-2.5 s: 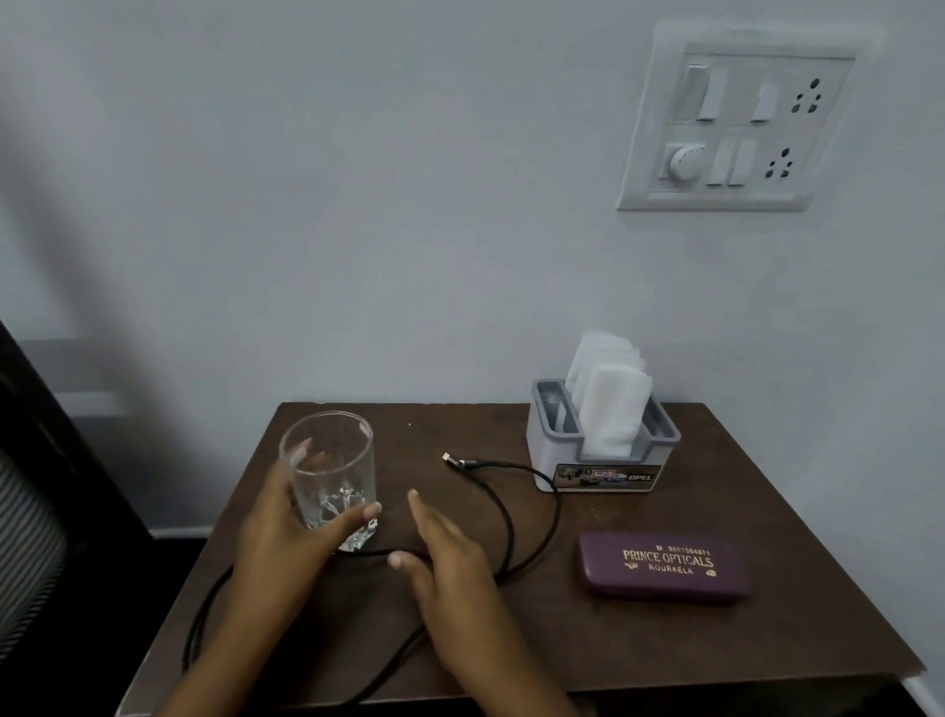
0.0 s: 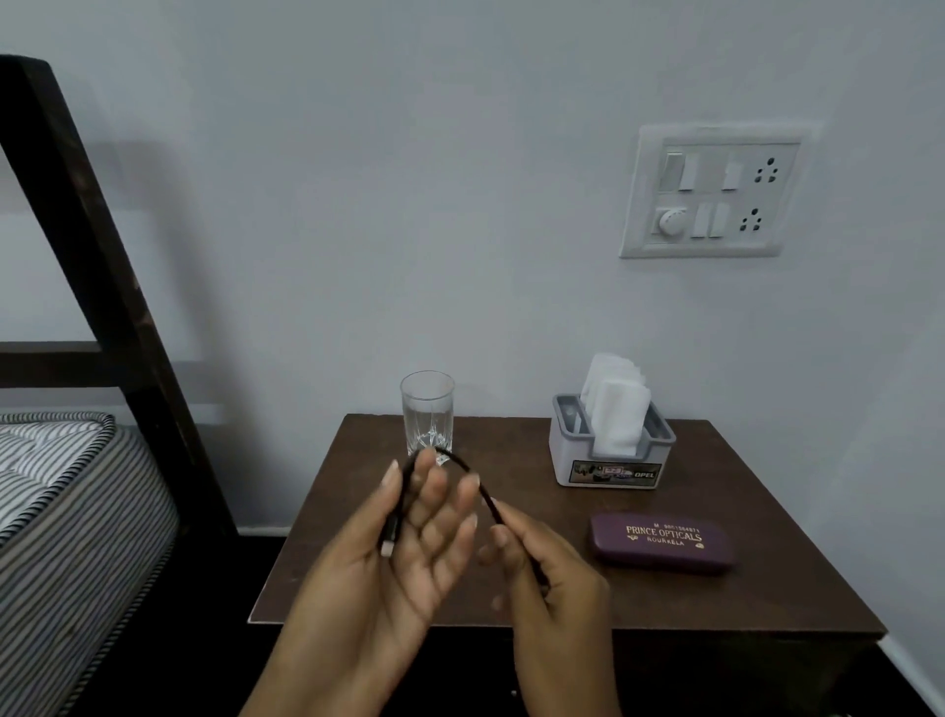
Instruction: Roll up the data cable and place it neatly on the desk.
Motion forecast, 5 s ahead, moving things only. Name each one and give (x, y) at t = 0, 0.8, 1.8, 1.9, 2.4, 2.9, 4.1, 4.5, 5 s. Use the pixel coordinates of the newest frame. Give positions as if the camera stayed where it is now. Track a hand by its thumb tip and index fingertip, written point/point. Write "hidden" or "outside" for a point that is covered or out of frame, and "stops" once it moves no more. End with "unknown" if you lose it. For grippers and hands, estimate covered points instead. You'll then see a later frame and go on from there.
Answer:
black data cable: (461, 464) (499, 508) (475, 502) (478, 517) (491, 518) (485, 491) (500, 517) (522, 600) (487, 535)
left hand: (410, 460)/(443, 463) (501, 467)/(526, 505) (466, 417)/(505, 415) (494, 452)/(531, 463) (465, 477)/(540, 474) (461, 441)/(506, 432) (509, 472)/(541, 463) (532, 555)/(570, 588) (455, 481)/(513, 464)
right hand: (494, 536)/(477, 496) (529, 444)/(530, 453) (487, 585)/(484, 554) (504, 571)/(489, 545) (545, 497)/(525, 508) (549, 587)/(524, 544) (526, 595)/(522, 569) (560, 528)/(557, 522) (528, 575)/(530, 568)

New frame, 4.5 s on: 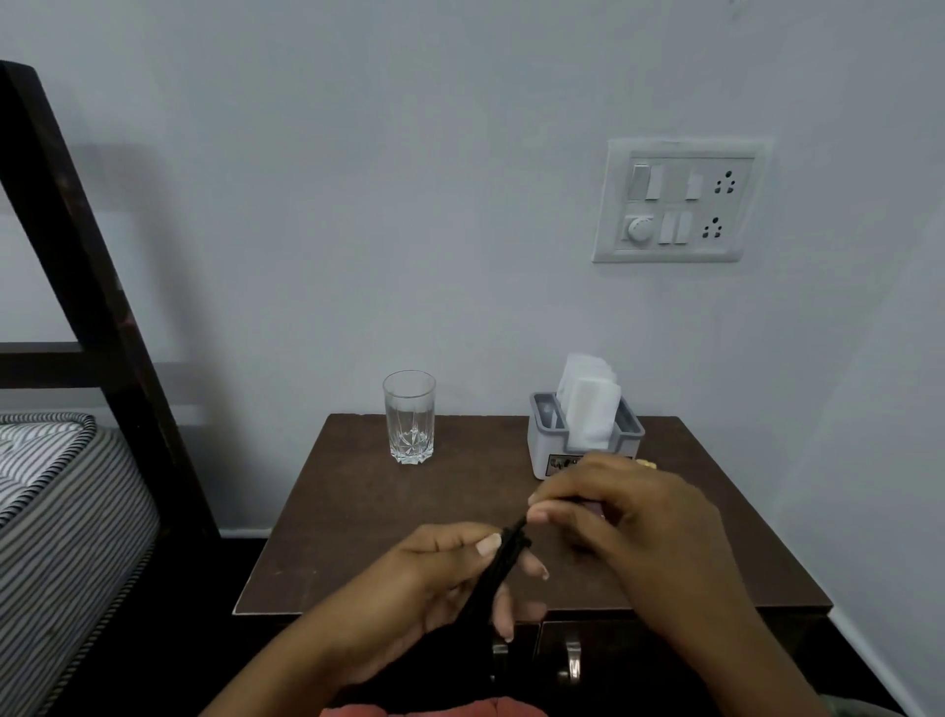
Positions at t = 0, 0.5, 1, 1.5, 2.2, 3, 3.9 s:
black data cable: (495, 574) (463, 515) (480, 539) (497, 543) (507, 541) (539, 550) (522, 553)
left hand: (504, 532)/(539, 563) (433, 465)/(486, 449) (460, 509)/(469, 499) unknown
right hand: (528, 505)/(526, 501) (501, 553)/(503, 545) (564, 537)/(538, 520) (558, 541)/(541, 514) (532, 547)/(513, 563) (575, 565)/(524, 557) (570, 573)/(529, 528)

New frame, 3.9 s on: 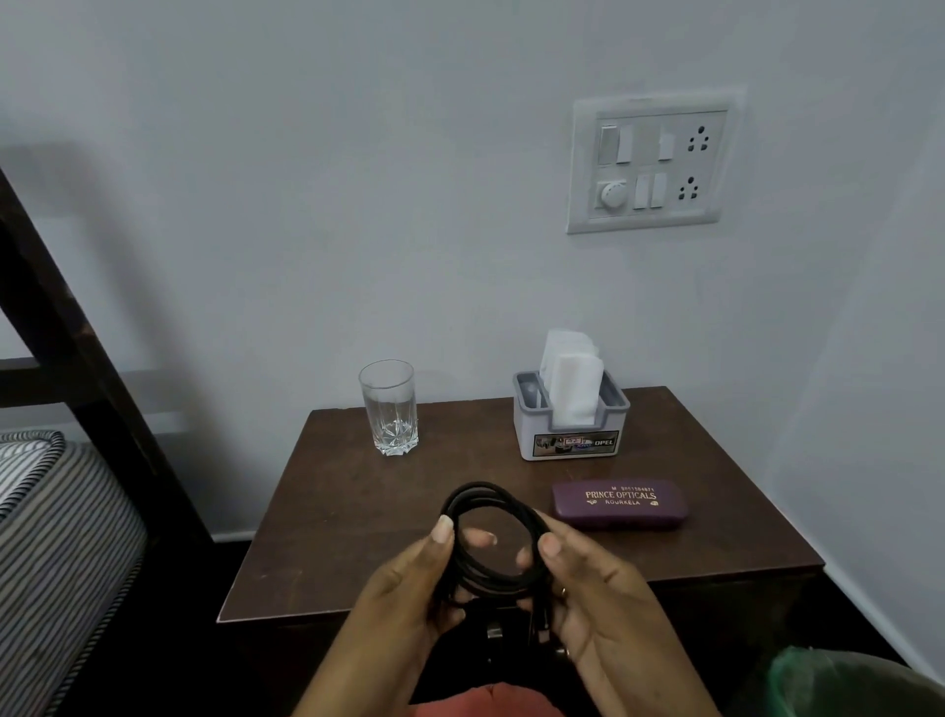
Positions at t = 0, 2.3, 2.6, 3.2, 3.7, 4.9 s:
black data cable: (495, 541) (510, 571) (501, 586) (491, 601) (454, 580) (412, 522)
left hand: (463, 517)/(507, 545) (506, 679)/(513, 660) unknown
right hand: (540, 560)/(504, 514) (546, 537)/(534, 506) (530, 545)/(520, 510) (514, 564)/(493, 539) (472, 573)/(462, 553) (429, 514)/(436, 504)

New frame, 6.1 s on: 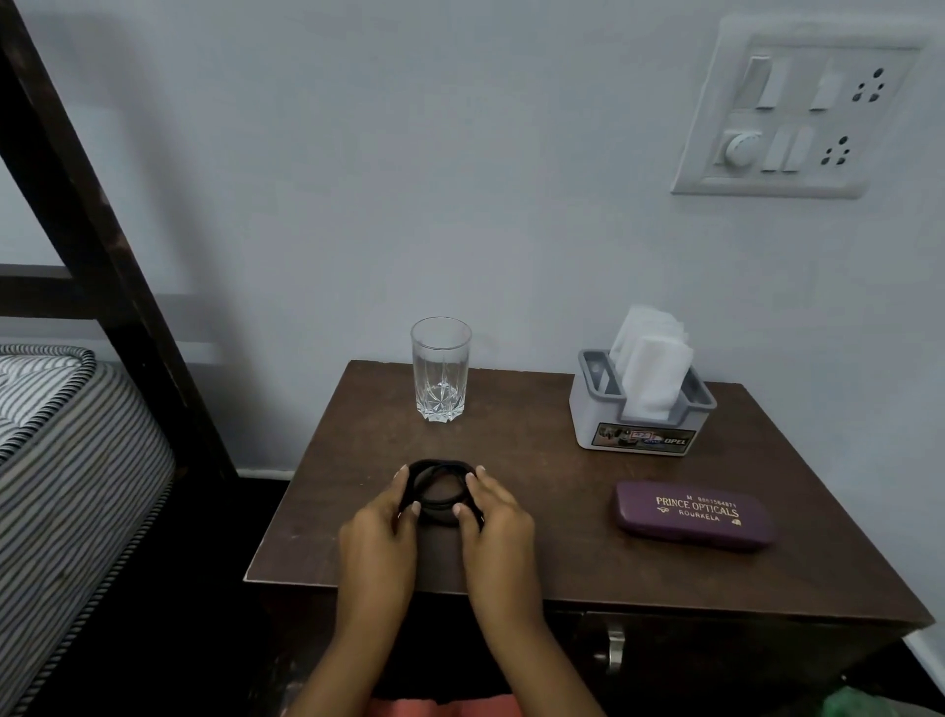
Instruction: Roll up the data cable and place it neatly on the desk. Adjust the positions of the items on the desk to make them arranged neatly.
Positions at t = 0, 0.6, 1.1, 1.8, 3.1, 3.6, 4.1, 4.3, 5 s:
clear drinking glass: (440, 370) (440, 370) (440, 370) (440, 370) (440, 370) (440, 370) (442, 368) (442, 369) (450, 391)
left hand: (411, 505)/(405, 462) (388, 518)/(419, 490) (391, 513)/(401, 504) (403, 528)/(423, 487) (395, 491)/(397, 450) (368, 453)/(370, 426) (444, 416)/(441, 361) (449, 410)/(443, 365) (450, 432)/(421, 381)
right hand: (462, 505)/(470, 471) (450, 509)/(429, 474) (460, 502)/(447, 477) (499, 500)/(452, 482) (485, 493)/(482, 454) (503, 464)/(505, 437) (450, 422)/(478, 376) (445, 415)/(456, 374) (466, 436)/(479, 397)

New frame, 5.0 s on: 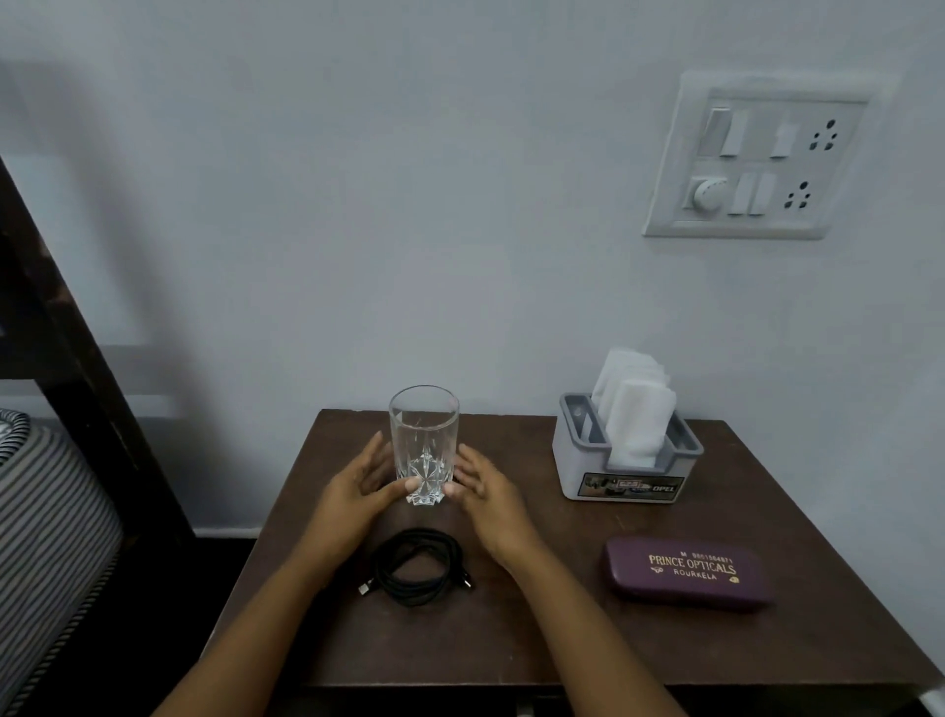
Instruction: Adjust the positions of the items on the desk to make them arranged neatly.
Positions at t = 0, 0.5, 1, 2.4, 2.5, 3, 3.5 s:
grey tissue holder with tissues: (626, 442) (626, 442) (626, 442) (598, 462) stops
purple glasses case: (688, 571) (688, 571) (688, 571) (688, 571) (688, 571) (683, 570) (633, 587)
left hand: (427, 492)/(395, 434) (411, 630)/(404, 544) (404, 625)/(404, 557) (519, 438)/(549, 437) (502, 454)/(511, 443) (623, 543)/(623, 537) (566, 574)/(566, 555)
right hand: (444, 493)/(457, 448) (434, 597)/(432, 538) (432, 614)/(435, 549) (671, 447)/(649, 442) (717, 466)/(705, 454) (754, 579)/(750, 558) (706, 589)/(706, 564)

